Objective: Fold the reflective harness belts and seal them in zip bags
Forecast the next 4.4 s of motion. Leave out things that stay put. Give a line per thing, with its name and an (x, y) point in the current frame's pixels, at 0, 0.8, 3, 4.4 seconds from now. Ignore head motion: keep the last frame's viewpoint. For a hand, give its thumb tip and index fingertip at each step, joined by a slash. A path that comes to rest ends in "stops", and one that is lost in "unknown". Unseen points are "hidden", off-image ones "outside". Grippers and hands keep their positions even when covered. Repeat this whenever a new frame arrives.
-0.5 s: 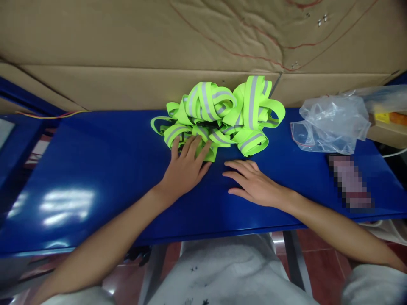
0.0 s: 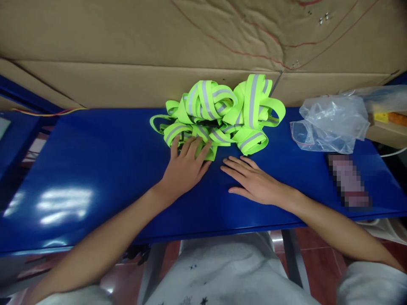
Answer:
neon green reflective harness belt: (184, 136) (185, 150) (193, 158) (214, 173)
neon green reflective harness belt: (256, 113) (259, 104) (259, 107) (259, 107)
left hand: (208, 161)/(212, 143) (219, 177)/(219, 148) (191, 149)/(201, 154) (207, 181)/(214, 154)
right hand: (229, 191)/(221, 167) (245, 154)/(247, 138) (251, 156)/(252, 145) (251, 161)/(264, 136)

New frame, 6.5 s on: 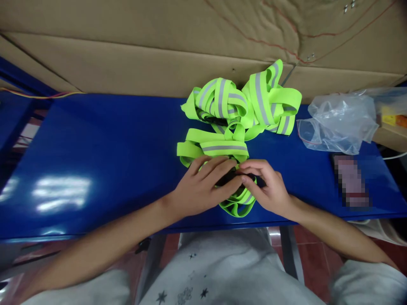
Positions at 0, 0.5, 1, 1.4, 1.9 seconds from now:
left hand: (228, 185)/(238, 177) (228, 184)/(231, 170) (231, 187)/(232, 173) (230, 199)/(234, 175) (226, 189)/(230, 180)
right hand: (241, 180)/(242, 165) (236, 182)/(236, 180) (239, 179)/(241, 181) (242, 180)/(246, 183) (237, 180)/(247, 187)

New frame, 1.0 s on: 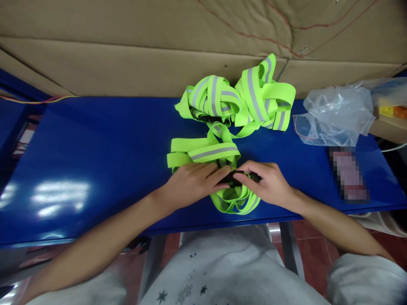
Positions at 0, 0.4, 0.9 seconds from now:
left hand: (227, 185)/(227, 171) (226, 197)/(230, 173) (222, 187)/(226, 178)

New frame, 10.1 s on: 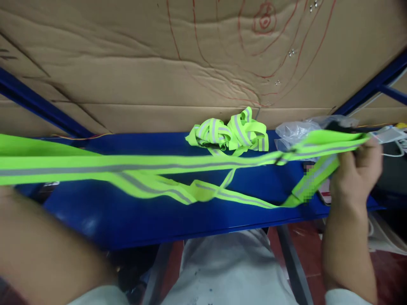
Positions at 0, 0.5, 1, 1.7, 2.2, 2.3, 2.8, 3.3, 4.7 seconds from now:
neon green reflective harness belt: (191, 169) (206, 190) (237, 233) (224, 207) (227, 214) (228, 213) (238, 190) (241, 178) (176, 187)

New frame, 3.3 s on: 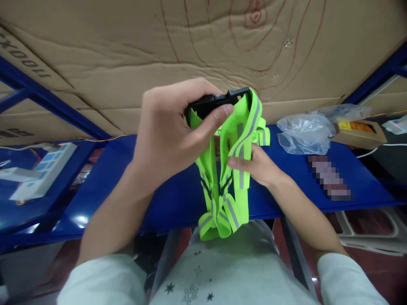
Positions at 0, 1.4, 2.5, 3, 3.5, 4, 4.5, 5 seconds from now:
neon green reflective harness belt: (228, 165) (175, 177) (201, 172) (201, 169) (202, 170) (211, 181) (212, 177) (211, 170)
left hand: (235, 109)/(229, 109) (132, 135)/(122, 126) (144, 162)/(135, 166) (137, 173)/(131, 173) (140, 174)/(134, 173) (146, 173)/(138, 159) (171, 177)/(171, 158) (192, 182)/(191, 162)
right hand: (223, 164)/(214, 149) (251, 227)/(228, 248) (223, 197)/(217, 168) (229, 171)/(229, 171) (224, 165)/(219, 155) (232, 192)/(229, 174) (228, 196)/(221, 173) (201, 180)/(204, 159)

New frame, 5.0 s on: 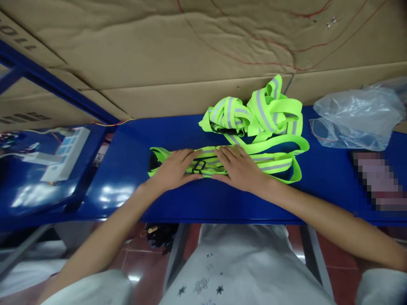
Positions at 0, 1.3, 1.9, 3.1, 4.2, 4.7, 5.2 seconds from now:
neon green reflective harness belt: (224, 163) (228, 162) (228, 166) (224, 177) (241, 179) (244, 181) (249, 175)
left hand: (203, 176)/(202, 152) (206, 159)/(205, 157) (214, 167)/(213, 153) (204, 173)/(211, 163) (172, 173)/(172, 162) (171, 173)/(178, 161) (171, 170)/(177, 160)
right hand: (212, 175)/(216, 150) (240, 152)/(238, 155) (227, 166)/(226, 153) (307, 187)/(294, 177) (182, 190)/(182, 171) (180, 191)/(189, 171) (200, 189)/(198, 169)

